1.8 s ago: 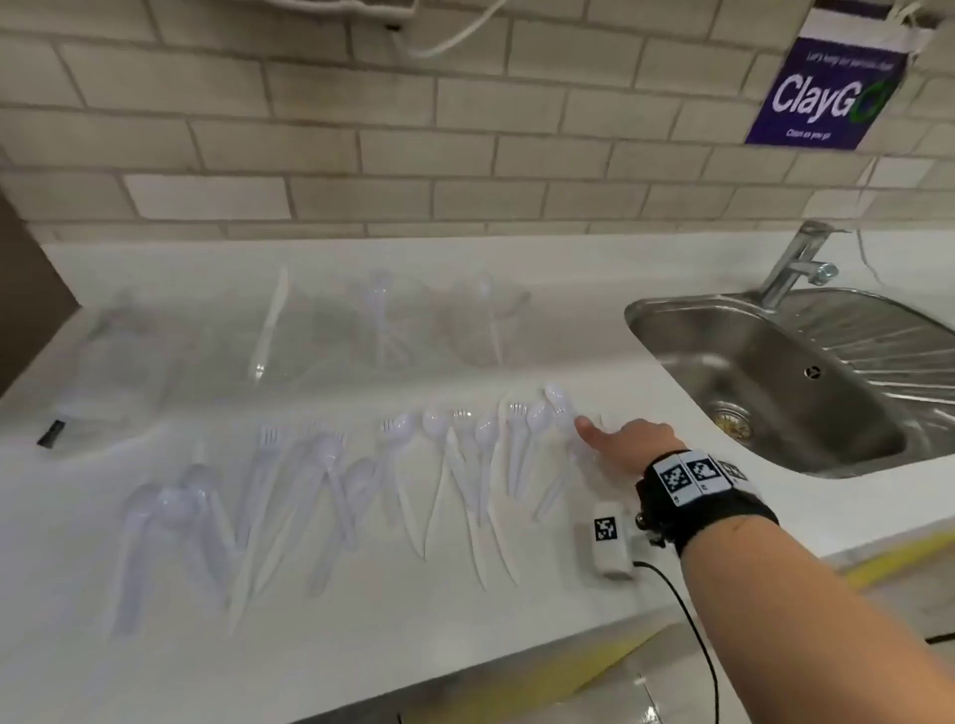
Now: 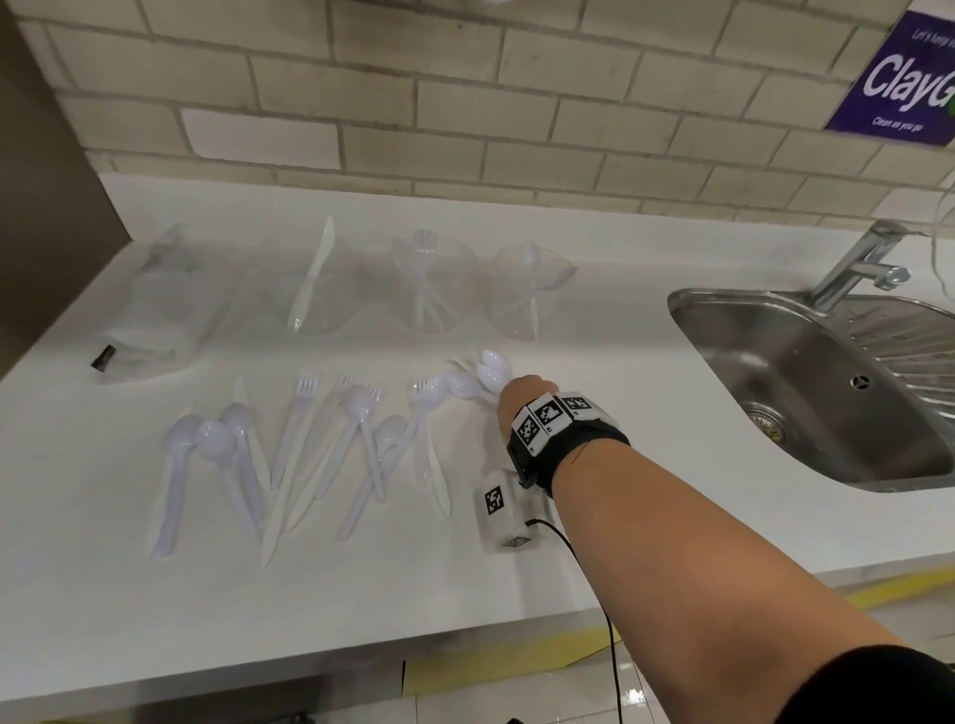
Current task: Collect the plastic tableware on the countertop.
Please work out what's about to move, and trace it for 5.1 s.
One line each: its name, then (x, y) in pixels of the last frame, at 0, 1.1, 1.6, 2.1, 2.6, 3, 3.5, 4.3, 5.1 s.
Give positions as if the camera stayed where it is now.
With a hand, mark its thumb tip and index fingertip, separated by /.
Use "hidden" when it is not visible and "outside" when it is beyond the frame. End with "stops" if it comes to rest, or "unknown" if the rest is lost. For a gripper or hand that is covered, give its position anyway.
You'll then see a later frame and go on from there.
bunch of white plastic cutlery: hidden (502, 217) (413, 248) (391, 321) (359, 383) (279, 348) (294, 325) (284, 346) (249, 362)
white plastic knives: hidden hidden hidden hidden hidden hidden hidden (315, 324) (325, 349)

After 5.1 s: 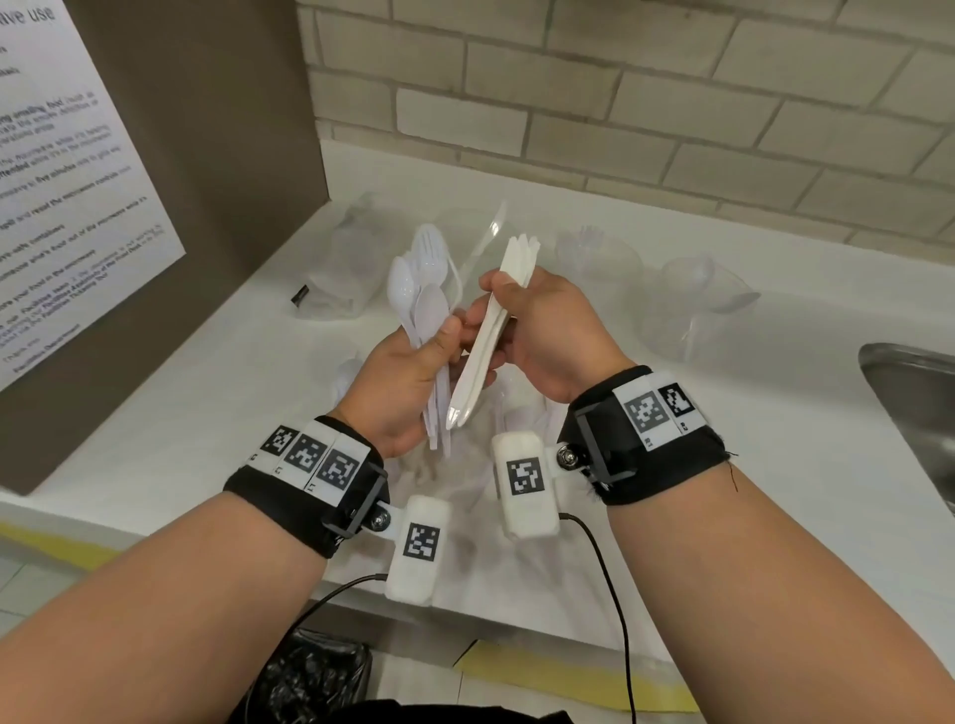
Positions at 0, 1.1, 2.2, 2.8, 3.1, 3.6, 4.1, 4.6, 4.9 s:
bunch of white plastic cutlery: (428, 325) (389, 324) (511, 345) (516, 354) (524, 356) (510, 359) (507, 354) (491, 314) (483, 312)
white plastic knives: (492, 328) (481, 230) (472, 248) stops
white plastic forks: hidden hidden (588, 323) (597, 300) (601, 295) (596, 306) (619, 276) (690, 158) (635, 201)
left hand: (458, 318)/(492, 322) (418, 318)/(416, 333) (523, 337)/(545, 351) (537, 346)/(556, 351) (542, 352)/(556, 364) (528, 347)/(541, 344) (534, 347)/(540, 352) (503, 313)/(517, 322) (493, 309)/(509, 318)
right hand: (497, 279)/(480, 285) (464, 197)/(492, 193) (587, 283)/(561, 313) (540, 301)/(548, 323) (575, 296)/(569, 308) (531, 305)/(542, 314) (573, 261)/(567, 275) (689, 134)/(668, 148) (616, 193)/(601, 215)

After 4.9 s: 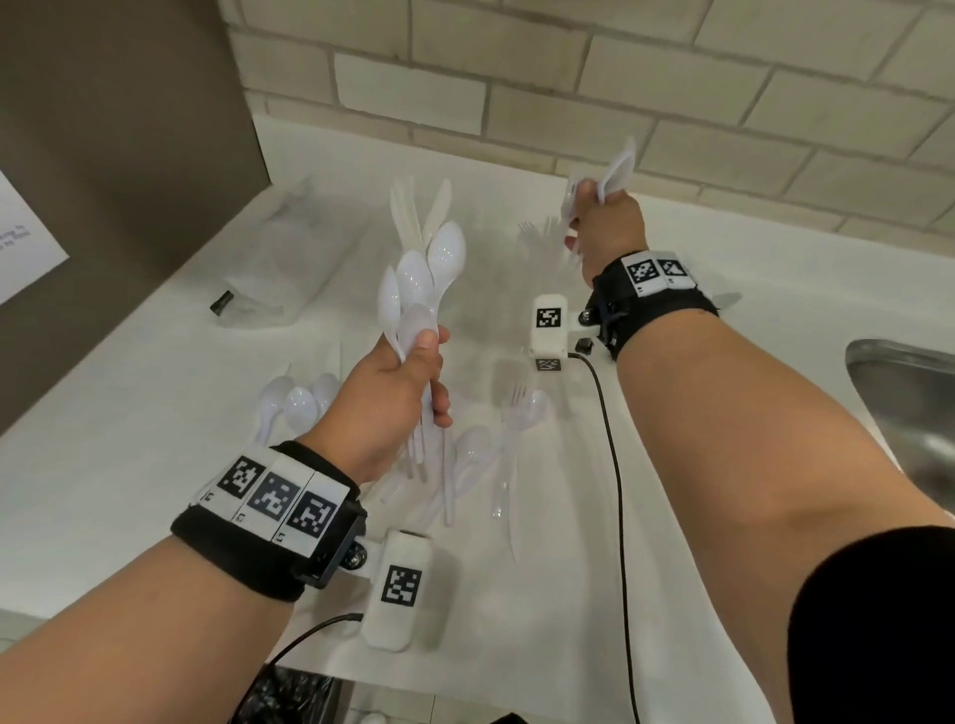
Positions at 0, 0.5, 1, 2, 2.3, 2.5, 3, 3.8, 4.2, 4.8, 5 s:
bunch of white plastic cutlery: (419, 328) (440, 331) (481, 362) (479, 406) (486, 406) (484, 417) (462, 398) (525, 388) (565, 372) (644, 324) (661, 314)
white plastic forks: (597, 194) (544, 268) stops
left hand: (430, 325)/(450, 335) (453, 331)/(474, 341) (483, 345)/(528, 384) (491, 348)/(513, 396) (501, 349)/(531, 392) (526, 370)/(518, 404) (498, 391)/(495, 411) (581, 454)/(490, 333) (589, 452)/(522, 321) unknown
right hand: (582, 181)/(566, 205) (561, 207)/(570, 202) (485, 299)/(485, 294) (531, 315)/(498, 318) (481, 352)/(515, 314) (482, 323)/(499, 320) (607, 222)/(638, 262) (501, 368)/(530, 331) (550, 353)/(568, 317) unknown

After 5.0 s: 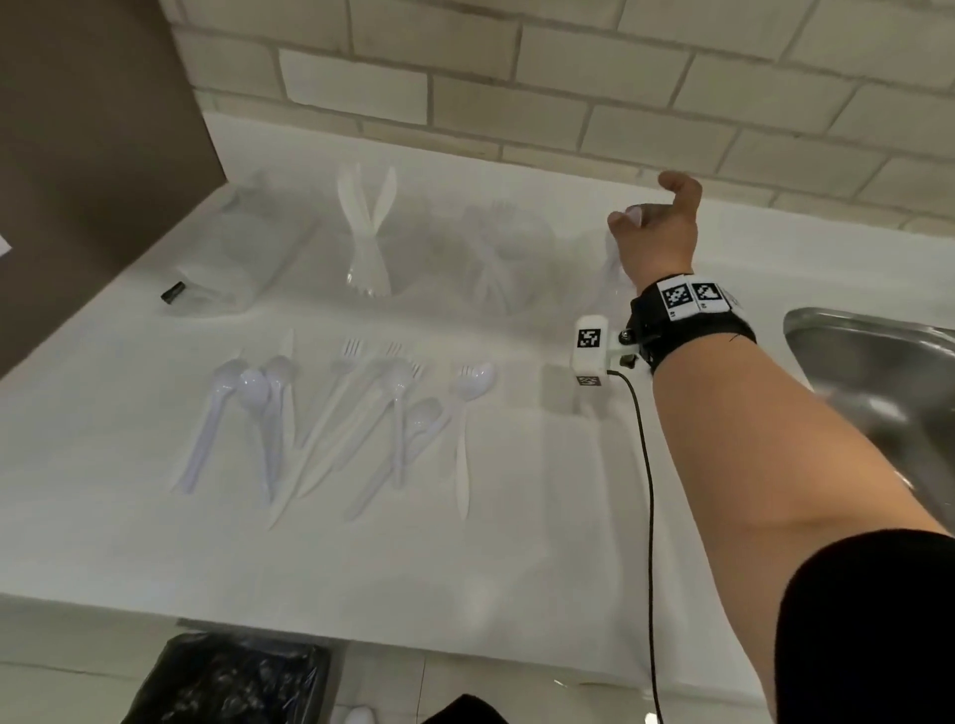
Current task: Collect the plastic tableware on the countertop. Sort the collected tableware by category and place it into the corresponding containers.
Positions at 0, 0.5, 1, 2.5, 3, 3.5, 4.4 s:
bunch of white plastic cutlery: (585, 292) (622, 274) stops
bunch of white plastic cutlery: (340, 421) (340, 421) hidden hidden hidden (355, 314) (389, 252)

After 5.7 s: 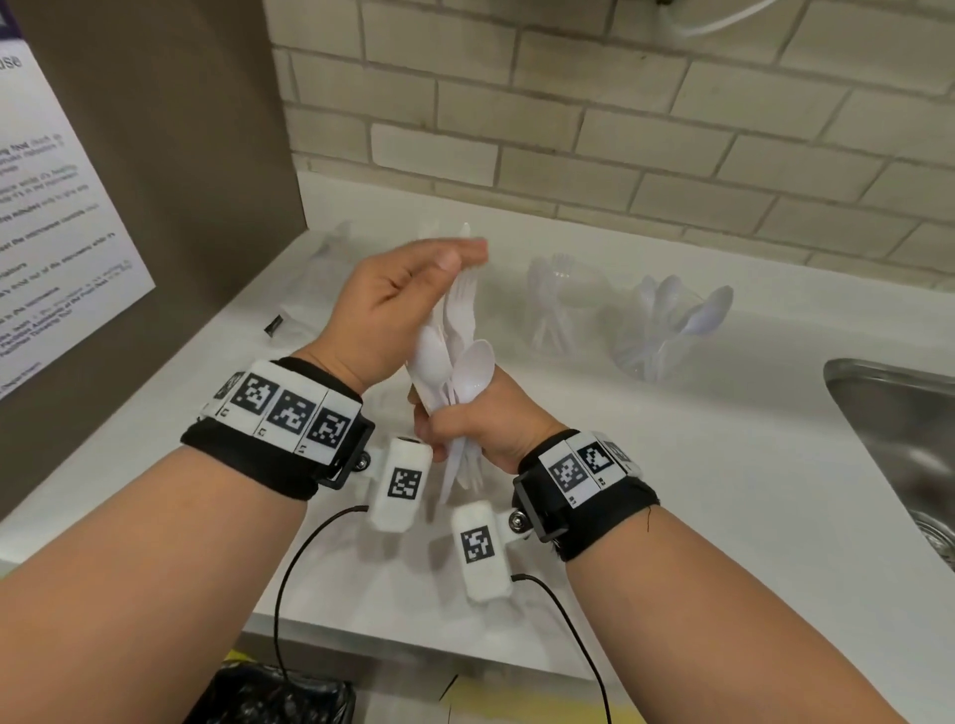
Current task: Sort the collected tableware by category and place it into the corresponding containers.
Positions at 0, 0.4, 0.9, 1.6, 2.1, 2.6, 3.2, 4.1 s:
bunch of white plastic cutlery: (452, 373) (472, 362) (427, 361) (374, 333) (406, 358) (423, 355) (418, 344) (405, 316)
white plastic knives: hidden hidden hidden hidden hidden (476, 276) (566, 206) (455, 276)
left hand: (452, 254)/(477, 245) (407, 235)/(426, 223) (466, 349)/(471, 340) (413, 328)/(414, 330) (443, 378)/(437, 371) (459, 385)/(436, 342) (434, 376)/(417, 335) (405, 363)/(384, 321)
right hand: (423, 433)/(416, 413) (437, 396)/(440, 381) (399, 410)/(380, 376) (379, 414)/(402, 399) (425, 300)/(429, 312) (513, 205)/(491, 228) (624, 133)/(567, 136) (420, 301)/(457, 313)

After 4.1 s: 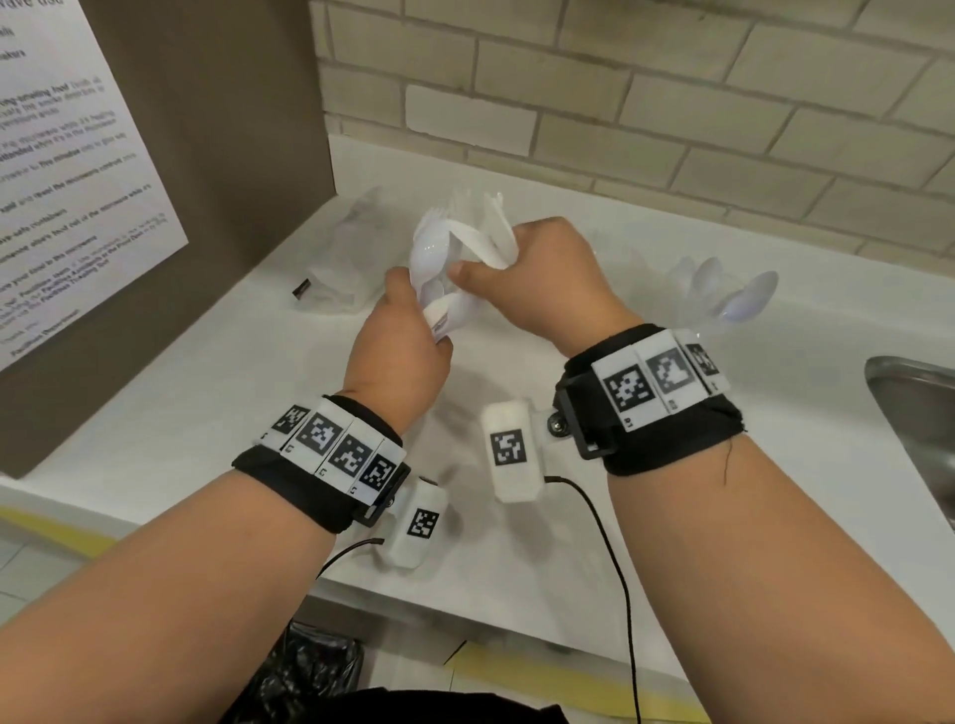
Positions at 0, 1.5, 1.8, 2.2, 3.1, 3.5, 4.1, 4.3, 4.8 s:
bunch of white plastic cutlery: (436, 284) (427, 273) (425, 273) (395, 283) (352, 304) (375, 306) (447, 343) (446, 343) (478, 311)
white plastic knives: (492, 242) (480, 251) (511, 244) (607, 136) (487, 214) (486, 235) stops
white plastic forks: hidden hidden hidden hidden hidden (406, 259) (501, 307) (577, 282) (533, 265)
left hand: (434, 332)/(415, 288) (438, 321)/(410, 283) (443, 310)/(408, 278) (422, 308)/(402, 289) (385, 310)/(384, 286) (396, 303)/(408, 314) (478, 333)/(506, 343) (485, 337)/(498, 347) (479, 343)/(463, 325)
right hand: (455, 266)/(492, 280) (451, 284)/(456, 281) (480, 243)/(483, 247) (596, 98)/(597, 94) (470, 183)/(491, 171) (483, 179)/(476, 176) (510, 267)/(489, 295) (603, 237)/(580, 252) (486, 264)/(500, 280)

